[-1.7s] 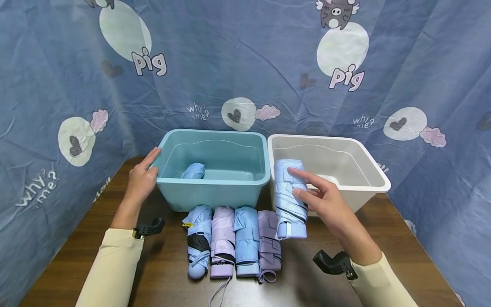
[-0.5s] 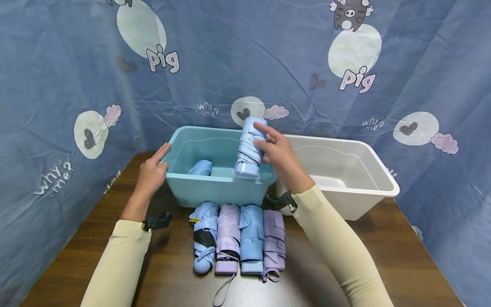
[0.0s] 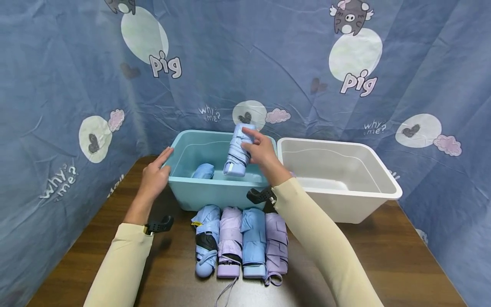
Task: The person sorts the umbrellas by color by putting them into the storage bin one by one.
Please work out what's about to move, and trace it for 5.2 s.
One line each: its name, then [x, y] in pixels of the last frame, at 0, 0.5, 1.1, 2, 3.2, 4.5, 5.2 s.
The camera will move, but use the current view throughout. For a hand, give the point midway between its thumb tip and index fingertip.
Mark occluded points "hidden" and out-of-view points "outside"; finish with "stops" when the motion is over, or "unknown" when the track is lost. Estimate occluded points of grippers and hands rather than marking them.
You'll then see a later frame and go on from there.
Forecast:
pale blue folded umbrella: [239, 150] [238, 156] [237, 163] [228, 173] stops
right hand: [235, 136] [232, 146] [229, 156] [223, 160] [242, 166] [273, 226] [269, 227]

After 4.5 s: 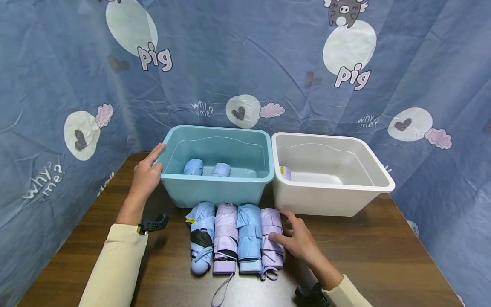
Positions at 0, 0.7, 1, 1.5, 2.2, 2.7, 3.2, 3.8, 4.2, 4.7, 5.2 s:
lilac folded umbrella: [272, 239] [272, 239] [272, 239] [272, 239] [286, 243] [300, 242] [316, 218] [321, 169] [315, 153] [311, 154] [313, 162]
right hand: [267, 221] [263, 223] [259, 225] [260, 222] [276, 225] [290, 221] [306, 197] [314, 152] [310, 139] [306, 143] [305, 154]

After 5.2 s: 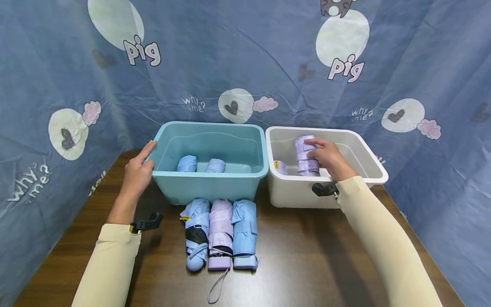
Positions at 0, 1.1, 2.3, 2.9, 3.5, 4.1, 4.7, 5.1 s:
lilac folded umbrella: [307, 157] [294, 169] stops
right hand: [299, 148] [297, 155] [293, 149] [278, 172] [255, 200] [242, 214] [232, 216] [236, 216]

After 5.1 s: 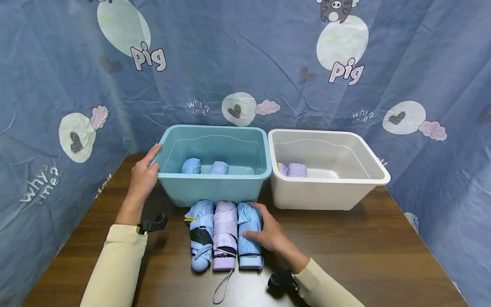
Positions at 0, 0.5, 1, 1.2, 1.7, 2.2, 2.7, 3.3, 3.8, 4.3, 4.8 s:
sky blue folded umbrella: [249, 235] [259, 234] [266, 234] [267, 232] [263, 199] [249, 152] [238, 144] [237, 154] [238, 158] [245, 167] [245, 167]
right hand: [240, 217] [249, 215] [255, 213] [257, 209] [253, 177] [241, 134] [232, 127] [230, 142] [230, 149] [230, 146] [231, 140]

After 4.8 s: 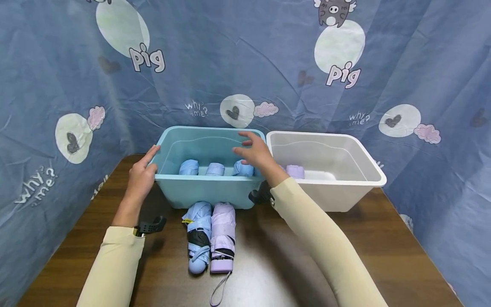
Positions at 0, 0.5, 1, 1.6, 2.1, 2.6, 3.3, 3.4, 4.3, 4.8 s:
lilac folded umbrella with black lining: [222, 238] [222, 238] [222, 238] [223, 238] [222, 238] [232, 241] [261, 242] [270, 240] [328, 181] [330, 148]
right hand: [229, 141] [230, 159] [226, 209] [215, 216] [209, 218] [222, 221] [250, 221] [259, 218] [321, 161] [326, 131]

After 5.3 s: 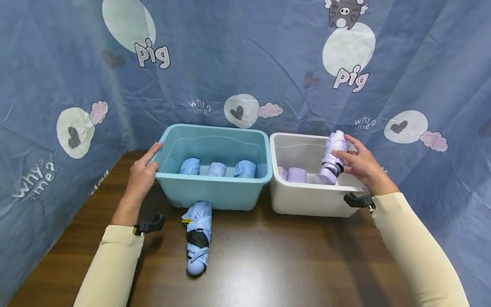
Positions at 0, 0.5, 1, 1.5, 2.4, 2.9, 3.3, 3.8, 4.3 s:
lilac folded umbrella with black lining: [333, 158] [333, 164] [332, 169] [316, 176] stops
right hand: [330, 143] [323, 154] [322, 163] [324, 161] [324, 155] [309, 158] [286, 170] [250, 193] [219, 211]

